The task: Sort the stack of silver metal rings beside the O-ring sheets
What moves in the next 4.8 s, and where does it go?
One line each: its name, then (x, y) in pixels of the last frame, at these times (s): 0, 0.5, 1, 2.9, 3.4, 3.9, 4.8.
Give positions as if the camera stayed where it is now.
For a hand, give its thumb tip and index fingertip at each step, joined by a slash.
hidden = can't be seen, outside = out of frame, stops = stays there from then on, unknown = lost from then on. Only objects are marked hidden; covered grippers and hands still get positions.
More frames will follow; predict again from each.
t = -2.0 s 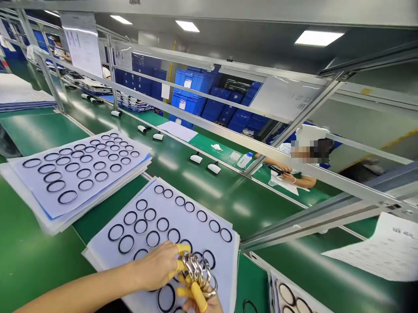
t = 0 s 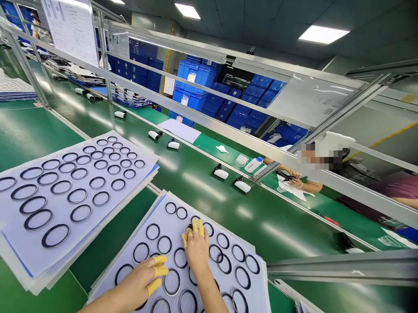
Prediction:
left hand: (156, 283)/(169, 275) (151, 277)/(162, 272) (162, 285)/(175, 280) outside unknown
right hand: (188, 236)/(188, 233) (168, 232)/(172, 224) (213, 259)/(208, 258) unknown

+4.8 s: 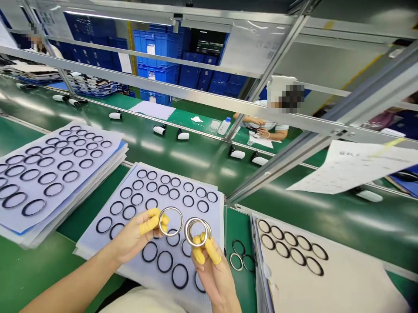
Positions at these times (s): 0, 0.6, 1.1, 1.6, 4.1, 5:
stack of silver metal rings: (198, 232) (205, 248) (175, 229) (151, 204) (189, 247) (190, 280)
silver metal ring: (170, 221) (180, 247) hidden hidden hidden hidden
left hand: (161, 215)/(163, 224) (165, 239)/(169, 245) (159, 219)/(157, 223) (143, 199)/(143, 194) (145, 224)/(151, 232) (186, 264)/(200, 269)
right hand: (208, 237)/(199, 243) (218, 257)/(210, 251) (172, 232)/(165, 235) (149, 204)/(148, 202) (194, 255)/(187, 249) outside/(171, 296)

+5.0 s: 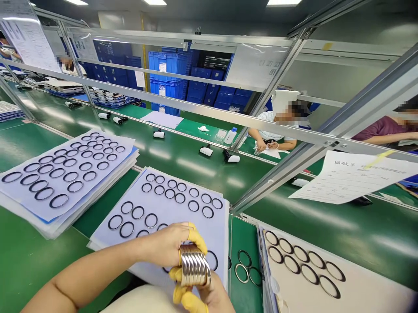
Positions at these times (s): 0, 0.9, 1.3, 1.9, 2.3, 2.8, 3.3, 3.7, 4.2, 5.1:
stack of silver metal rings: (195, 266) (210, 275) (211, 289) outside outside outside (238, 306) (237, 291) (255, 294) outside
left hand: (192, 253)/(203, 258) (210, 265)/(222, 271) (208, 273)/(224, 285) (227, 312)/(236, 305) outside/(232, 308) outside/(231, 301) (208, 260)/(213, 252) (234, 293)/(230, 311) (237, 309)/outside outside
right hand: (184, 299)/(178, 280) outside/(191, 301) outside/(184, 303) outside outside outside/(198, 312) (211, 311)/(210, 289) (210, 289)/(201, 262) outside/(215, 264) outside/(215, 280)

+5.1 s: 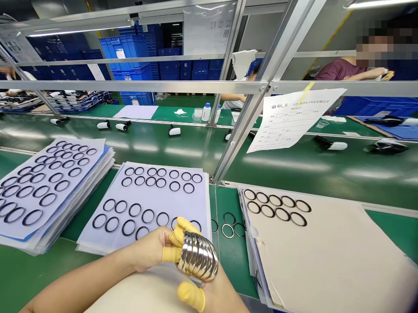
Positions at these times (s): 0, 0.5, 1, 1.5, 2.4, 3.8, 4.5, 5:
stack of silver metal rings: (198, 256) (189, 247) (187, 250) (189, 245) (191, 249) (193, 250) (190, 250) (186, 247)
left hand: (193, 262)/(193, 265) (187, 244)/(183, 258) (181, 239)/(188, 252) (180, 240)/(187, 247) (166, 262)/(173, 274) (173, 248)/(184, 270) (188, 248)/(186, 260) (176, 236)/(185, 246)
right hand: (181, 295)/(171, 238) (186, 284)/(179, 249) (184, 284)/(170, 275) (177, 286)/(165, 261) (169, 260)/(160, 254) (173, 284)/(171, 243) (177, 276)/(172, 251) (176, 275)/(168, 271)

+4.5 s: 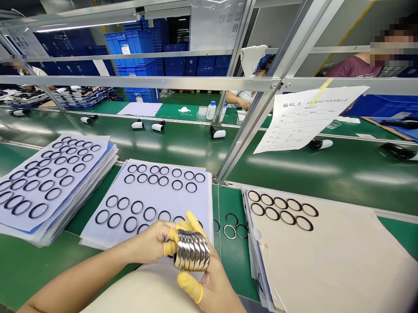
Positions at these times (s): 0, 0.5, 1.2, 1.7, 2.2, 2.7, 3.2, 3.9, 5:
stack of silver metal rings: (192, 251) (189, 248) (192, 250) (197, 252) (233, 246) (241, 226) (204, 243) (199, 205) (174, 197)
left hand: (191, 250)/(188, 261) (178, 236)/(187, 247) (172, 264)/(173, 274) (180, 253)/(181, 265) (180, 232)/(189, 248) (190, 235)/(192, 241) (194, 235)/(200, 246) (161, 230)/(168, 227) (136, 216)/(142, 215)
right hand: (178, 278)/(174, 251) (178, 277)/(169, 272) (173, 260)/(174, 258) (177, 263)/(172, 256) (214, 240)/(207, 228) (233, 224)/(233, 222) (193, 259)/(185, 245) (195, 206)/(196, 207) (165, 200)/(168, 200)

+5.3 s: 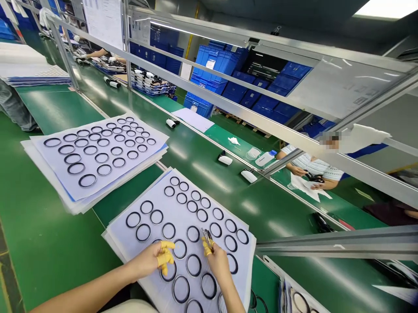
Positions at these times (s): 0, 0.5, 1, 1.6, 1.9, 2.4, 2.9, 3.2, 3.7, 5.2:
stack of silver metal rings: (207, 238) (190, 222) (176, 210) hidden hidden hidden hidden hidden hidden hidden
silver metal ring: hidden hidden hidden hidden hidden (210, 288) (210, 288) (210, 284) (222, 299) outside
silver metal ring: hidden hidden hidden hidden hidden (194, 268) (194, 268) (192, 264) (194, 262) outside
left hand: (175, 256)/(175, 249) (165, 242)/(167, 237) (152, 230)/(155, 227) (148, 224)/(153, 222) (151, 223)/(155, 220) (173, 237)/(181, 235) (209, 295)/(212, 300) (215, 302)/(213, 297) (232, 294)/(230, 290) outside
right hand: (203, 242)/(203, 240) (189, 228)/(190, 226) (176, 218)/(179, 216) (166, 209)/(168, 208) (184, 219)/(184, 216) (216, 252)/(217, 246) outside outside outside outside

